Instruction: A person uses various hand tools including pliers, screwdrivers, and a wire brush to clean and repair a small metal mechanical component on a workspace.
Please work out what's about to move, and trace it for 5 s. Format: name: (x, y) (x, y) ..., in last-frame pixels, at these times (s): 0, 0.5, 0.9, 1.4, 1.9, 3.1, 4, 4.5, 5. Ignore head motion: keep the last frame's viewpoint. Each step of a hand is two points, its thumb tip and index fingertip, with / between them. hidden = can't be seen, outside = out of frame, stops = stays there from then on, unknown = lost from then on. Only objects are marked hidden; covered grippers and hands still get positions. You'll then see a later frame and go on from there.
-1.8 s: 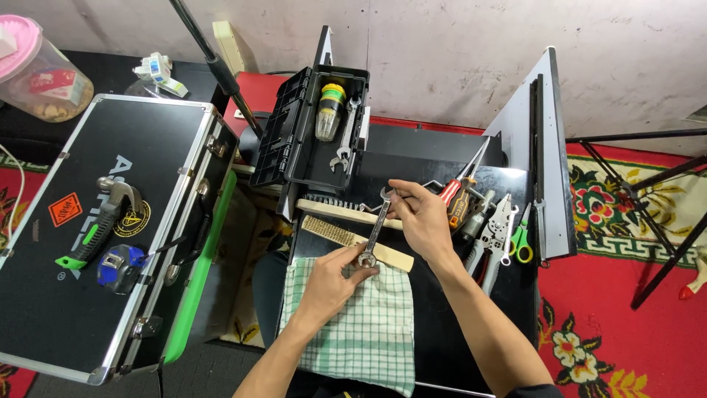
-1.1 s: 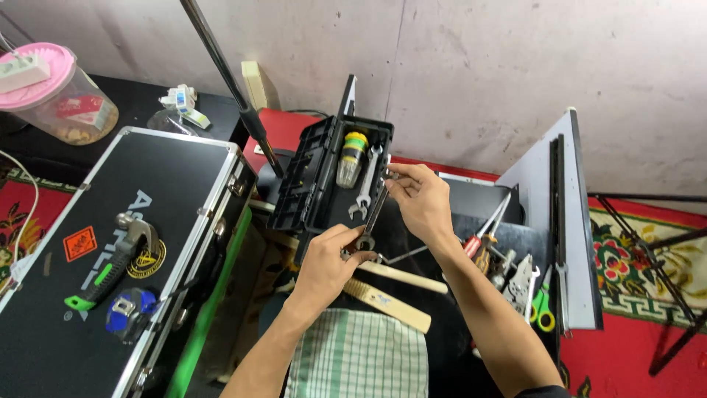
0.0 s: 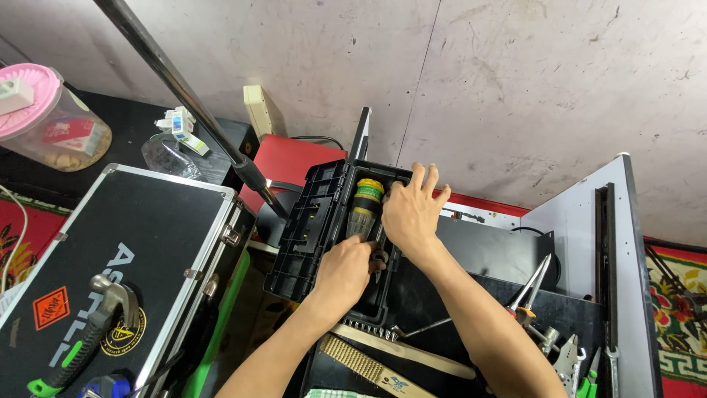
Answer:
silver combination wrench: (578, 370) (578, 370) (578, 370) (578, 370) (578, 370) (578, 370) (578, 370) (578, 370) (565, 386)
left hand: (373, 263)/(371, 256) (363, 262)/(371, 257) (363, 271)/(373, 256) (355, 262)/(362, 270) (359, 258)/(368, 264) (375, 292)/(379, 271) outside outside outside
right hand: (391, 204)/(398, 200) (399, 207)/(398, 206) (400, 205)/(399, 215) (398, 205)/(397, 213) (398, 209)/(396, 209) (428, 237)/(428, 224) outside outside outside

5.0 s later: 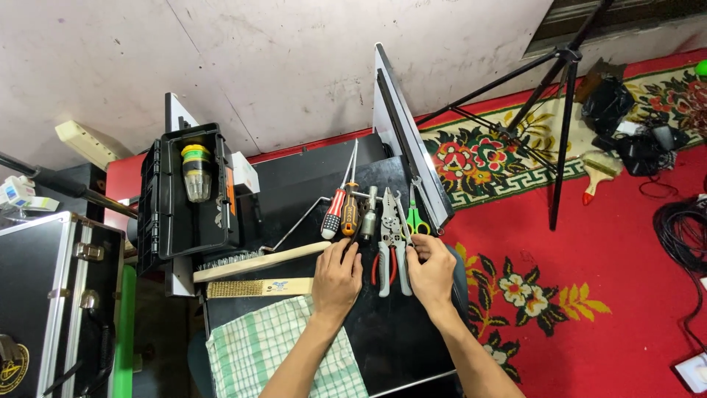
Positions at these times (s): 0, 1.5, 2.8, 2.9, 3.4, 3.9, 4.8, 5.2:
silver combination wrench: (404, 220) (337, 269) (290, 280) (285, 281) (265, 307) (252, 294) (201, 173) (215, 171)
left hand: (358, 254)/(356, 245) (330, 300)/(318, 278) (288, 310)/(289, 298) (280, 312)/(288, 301) (269, 345)/(271, 329) (260, 335)/(246, 317) (197, 203)/(196, 191) (205, 200)/(210, 184)
right hand: (410, 248)/(411, 237) (361, 242)/(362, 235) (292, 248)/(295, 238) (285, 251)/(286, 245) (258, 273)/(257, 265) (251, 265)/(249, 248) (198, 158)/(200, 144) (208, 152)/(214, 144)

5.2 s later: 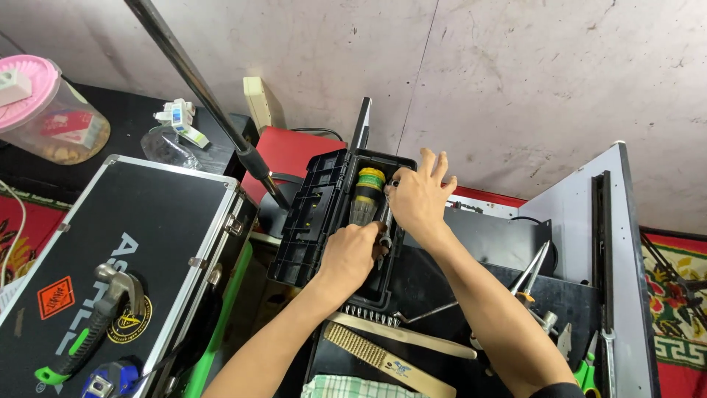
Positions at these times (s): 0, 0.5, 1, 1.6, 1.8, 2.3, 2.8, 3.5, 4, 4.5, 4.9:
small silver wrench: (609, 364) (609, 364) (609, 364) (609, 364) (609, 364) (609, 364) (609, 364) (609, 364) (598, 366) (601, 372) (548, 367)
left hand: (368, 244)/(379, 229) (371, 241)/(380, 241) (373, 246)/(382, 244) (373, 251)/(386, 232) (368, 251)/(382, 227) (373, 260)/(379, 220) (449, 315)/(454, 294) (595, 390)/(611, 376) (605, 354)/(614, 328) (601, 349)/(609, 336) (527, 357)/(526, 346)
right hand: (390, 191)/(398, 184) (389, 192)/(399, 187) (387, 197)/(400, 192) (387, 196)/(403, 186) (386, 197)/(402, 186) (393, 212)/(406, 192) (460, 297)/(474, 275) outside outside outside outside

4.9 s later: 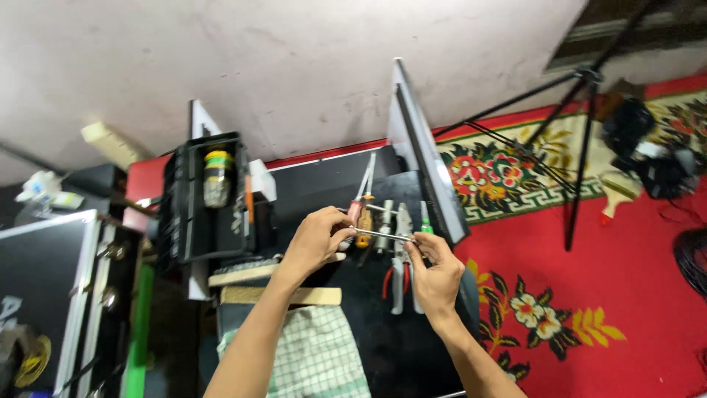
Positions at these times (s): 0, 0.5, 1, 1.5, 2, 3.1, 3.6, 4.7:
small silver wrench: (382, 234) (308, 255) (290, 285) (292, 291) (255, 251) (237, 178) stops
left hand: (353, 231)/(353, 224) (288, 283)/(292, 272) (292, 327)/(295, 310) (293, 327)/(302, 313) (256, 288)/(260, 266) (235, 203)/(237, 193) (231, 201)/(236, 190) (225, 207)/(226, 187)
right hand: (409, 243)/(415, 234) (323, 235)/(333, 222) (287, 257)/(289, 244) (288, 262)/(289, 248) (247, 226)/(247, 203) (234, 155)/(239, 149) (231, 158)/(243, 158) (235, 161)/(243, 157)

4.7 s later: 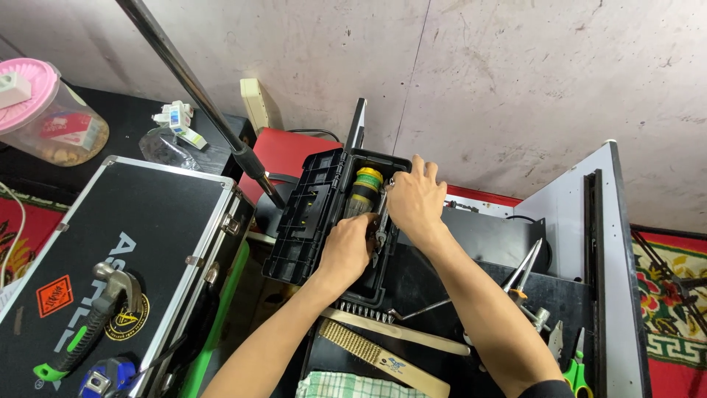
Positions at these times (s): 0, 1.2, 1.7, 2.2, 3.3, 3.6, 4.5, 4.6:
small silver wrench: (383, 210) (389, 238) stops
flat black multi-spanner: (513, 380) (513, 380) (513, 380) (513, 380) (553, 381) (537, 372) (446, 380) (442, 380)
left hand: (365, 241)/(373, 218) (436, 356)/(439, 345) (467, 395)/(465, 371) (467, 394)/(461, 365) (467, 394)/(458, 368) (466, 394)/(458, 367) (426, 371)/(424, 348) (421, 368)/(421, 348)
right hand: (390, 191)/(397, 187) (461, 322)/(463, 321) (506, 380)/(521, 373) (495, 385)/(500, 374) outside/(555, 391) outside/(532, 390) outside/(450, 394) outside/(446, 394)

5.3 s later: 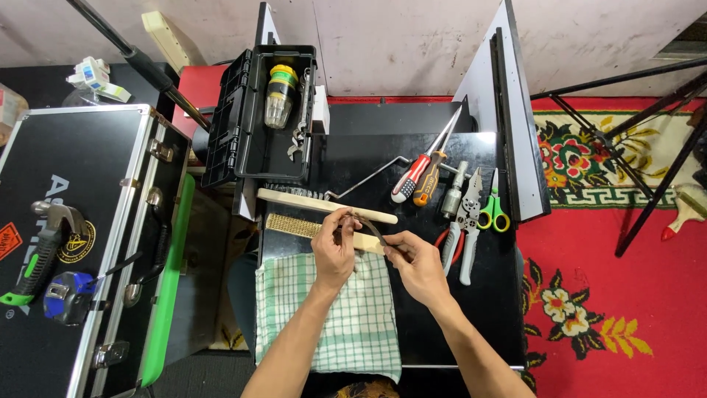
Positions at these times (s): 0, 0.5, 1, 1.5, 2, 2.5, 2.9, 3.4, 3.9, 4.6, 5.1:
flat black multi-spanner: (371, 229) (384, 227) (471, 208) (501, 211) stops
stars-and-stripes screwdriver: (414, 174) (414, 174) (414, 174) (414, 174) (414, 174) (414, 174) (413, 172) (404, 173) (390, 195) (381, 238) (371, 261)
left hand: (347, 218)/(351, 209) (367, 217)/(366, 209) (471, 189)/(466, 176) (502, 191)/(493, 180) (491, 188)/(485, 169) (418, 183)/(411, 163) (415, 188)/(404, 173) (398, 181)/(391, 174) (374, 206)/(388, 206) (372, 246)/(364, 224) (338, 187)/(348, 178)
right hand: (386, 248)/(381, 238) (396, 250)/(391, 233) (467, 233)/(474, 216) (490, 236)/(501, 223) (490, 232)/(507, 220) (443, 209)/(456, 192) (416, 209)/(425, 181) (413, 210)/(424, 189) (399, 196)/(404, 194) (378, 224)/(380, 212) (363, 251)/(362, 238)

